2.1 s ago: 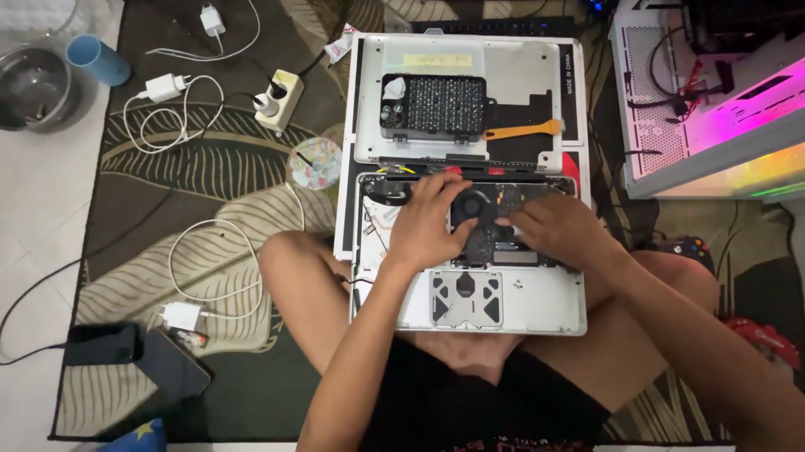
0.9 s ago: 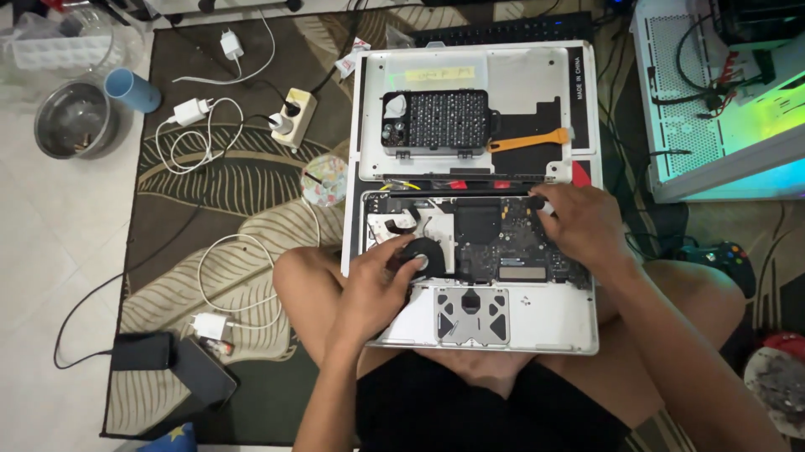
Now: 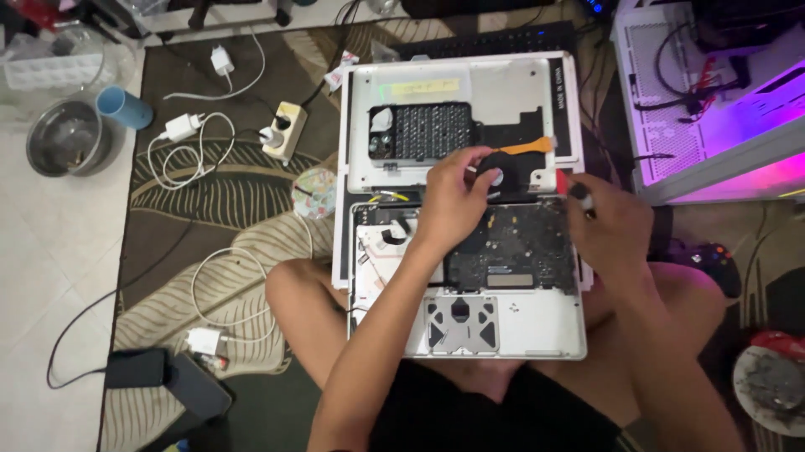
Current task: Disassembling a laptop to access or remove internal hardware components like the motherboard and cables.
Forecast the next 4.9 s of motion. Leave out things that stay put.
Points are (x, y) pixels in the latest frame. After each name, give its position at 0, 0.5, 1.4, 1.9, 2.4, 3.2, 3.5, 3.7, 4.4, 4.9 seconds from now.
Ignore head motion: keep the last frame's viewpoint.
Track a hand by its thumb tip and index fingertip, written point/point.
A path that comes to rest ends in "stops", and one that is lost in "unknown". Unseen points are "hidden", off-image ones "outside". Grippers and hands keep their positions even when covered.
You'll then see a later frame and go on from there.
black laptop cooling fan: (498, 175) (504, 150) (507, 158) stops
silver and black precision screwdriver: (582, 197) (685, 238) (598, 260) (558, 277) (636, 225) (608, 217) (621, 228) (646, 235) (661, 230) (619, 182)
left hand: (498, 175)/(493, 154) (511, 158)/(502, 135) (557, 261)/(546, 264) (510, 281)/(498, 284) (478, 237)/(480, 221) (464, 250)/(484, 238) (465, 249)/(485, 240) (462, 250)/(487, 237) (476, 245)/(490, 237) (480, 243)/(492, 243)
right hand: (572, 195)/(568, 182) (648, 228)/(647, 221) (558, 262)/(555, 255) (522, 280)/(519, 271) (627, 198)/(590, 221) (664, 194)/(611, 214) (671, 209)/(634, 234) (708, 216)/(677, 227) (744, 207)/(688, 219) (664, 154)/(619, 179)

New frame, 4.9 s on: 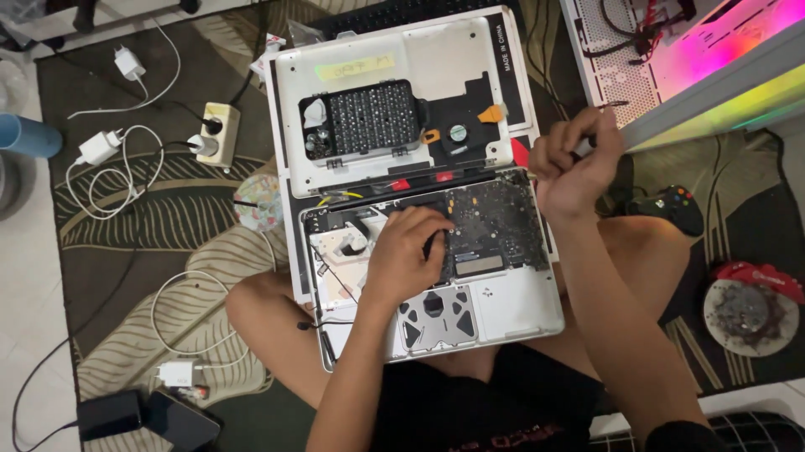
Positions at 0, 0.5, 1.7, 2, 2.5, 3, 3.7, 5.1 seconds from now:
silver and black precision screwdriver: (577, 151) (573, 145) (528, 145) (536, 152) (541, 160) (542, 158) (543, 153) (538, 153)
left hand: (441, 234)/(453, 233) (443, 237)/(454, 232) (443, 240)/(451, 234) (438, 240)/(450, 231) (438, 241)/(449, 231) (439, 244)/(450, 234) (441, 244)/(452, 234) (499, 190)/(500, 172)
right hand: (621, 115)/(578, 147) (612, 109)/(571, 142) (530, 103)/(537, 118) (535, 128)/(569, 127) (546, 171)/(550, 148) (539, 170)/(540, 153) (533, 178)/(551, 131) (525, 161)/(538, 152)

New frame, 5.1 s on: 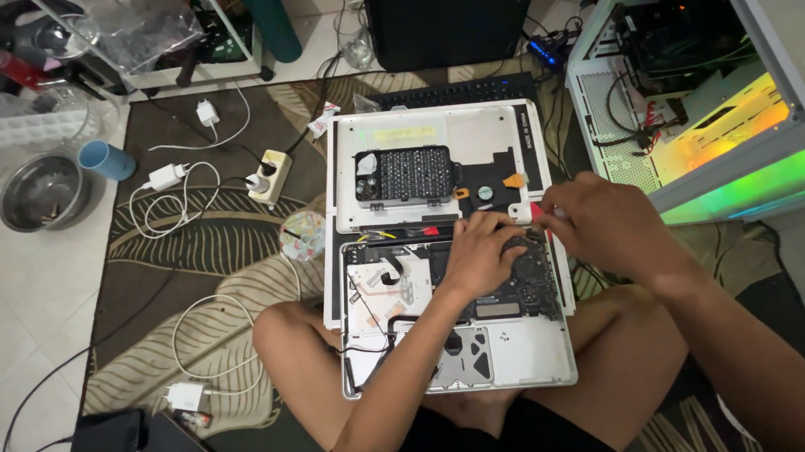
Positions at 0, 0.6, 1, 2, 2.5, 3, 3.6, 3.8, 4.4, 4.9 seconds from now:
silver and black precision screwdriver: (556, 215) (551, 218) (553, 218) (547, 218) (549, 215) (550, 213) (555, 213) (567, 214) (603, 222) (608, 239)
left hand: (520, 248)/(521, 234) (519, 249)/(519, 233) (517, 249)/(517, 232) (518, 246)/(519, 233) (518, 248)/(518, 233) (518, 249)/(518, 236) (521, 239)/(519, 235) (518, 240)/(520, 240) (517, 256)/(518, 258) (539, 355)/(528, 345)
right hand: (545, 221)/(556, 215) (535, 219)/(554, 191) (536, 221)/(554, 190) (548, 229)/(539, 192) (539, 211)/(558, 196) (543, 215)/(552, 189) (548, 212)/(559, 195) (563, 213)/(572, 200) (599, 218)/(612, 204) (606, 240)/(613, 219)

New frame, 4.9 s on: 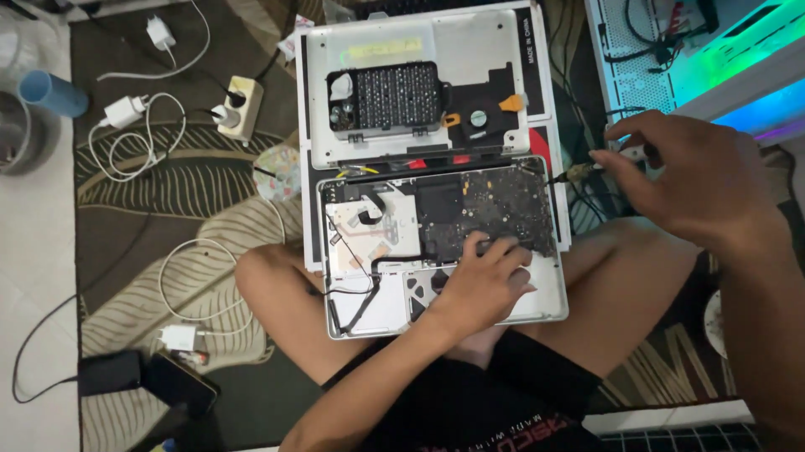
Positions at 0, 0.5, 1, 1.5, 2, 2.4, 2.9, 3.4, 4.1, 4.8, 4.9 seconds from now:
silver and black precision screwdriver: (613, 159) (604, 235) (590, 242) (556, 253) (567, 255) (569, 247) (563, 248) (559, 245) (553, 253) (559, 240) (557, 240)
left hand: (529, 286)/(518, 277) (507, 258)/(506, 250) (508, 264)/(518, 252) stops
right hand: (610, 161)/(620, 136) (603, 234)/(601, 215) (587, 242)/(583, 227) (550, 248)/(564, 247) (558, 266)/(561, 250) (570, 262)/(574, 250) (568, 264)/(561, 223) (548, 257)/(568, 228) (572, 272)/(543, 240) (554, 253)/(575, 233) (564, 248)/(562, 226)

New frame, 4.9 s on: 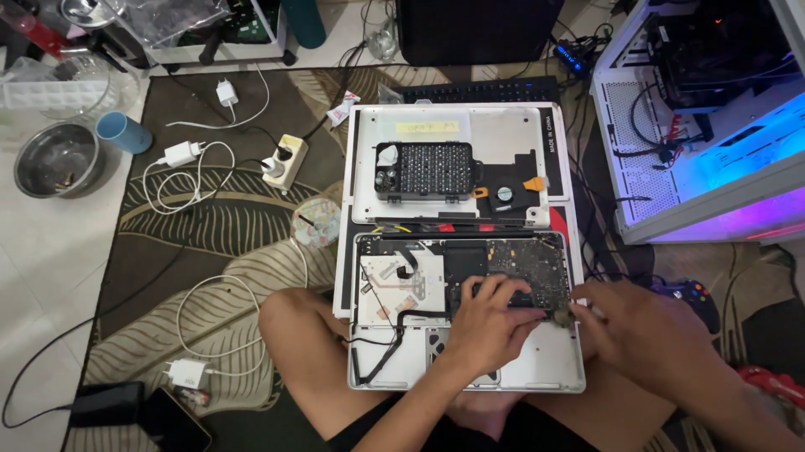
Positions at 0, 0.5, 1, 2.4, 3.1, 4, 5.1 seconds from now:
left hand: (532, 322)/(540, 315) (530, 321)/(538, 314) (534, 322)/(541, 315) (535, 322)/(543, 315) (534, 321)/(542, 314) (536, 320)/(542, 313) (529, 314)/(529, 294)

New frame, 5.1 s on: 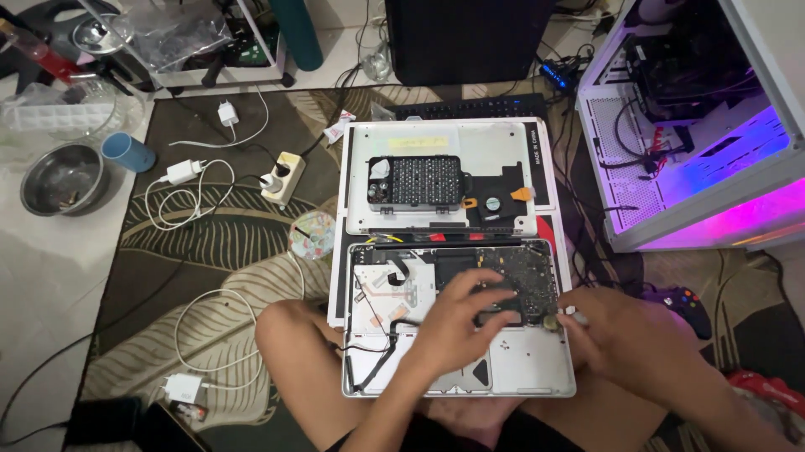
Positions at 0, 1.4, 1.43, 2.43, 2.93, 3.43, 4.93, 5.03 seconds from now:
silver and black precision screwdriver: (570, 315) (564, 315) (564, 315) (562, 317) (566, 318) (566, 317) (611, 326) (612, 329)
left hand: (513, 318)/(514, 298) (420, 269)/(420, 256) (420, 269)/(419, 256) (420, 270)/(420, 257) (421, 271)/(420, 260) (420, 272)/(420, 260) (534, 347)/(531, 333) (538, 348)/(532, 340)
right hand: (568, 325)/(567, 306) (566, 329)/(557, 298) (567, 329)/(557, 297) (554, 332)/(564, 300) (556, 325)/(572, 309) (559, 324)/(569, 307) (611, 335)/(611, 312) (610, 334)/(611, 314)

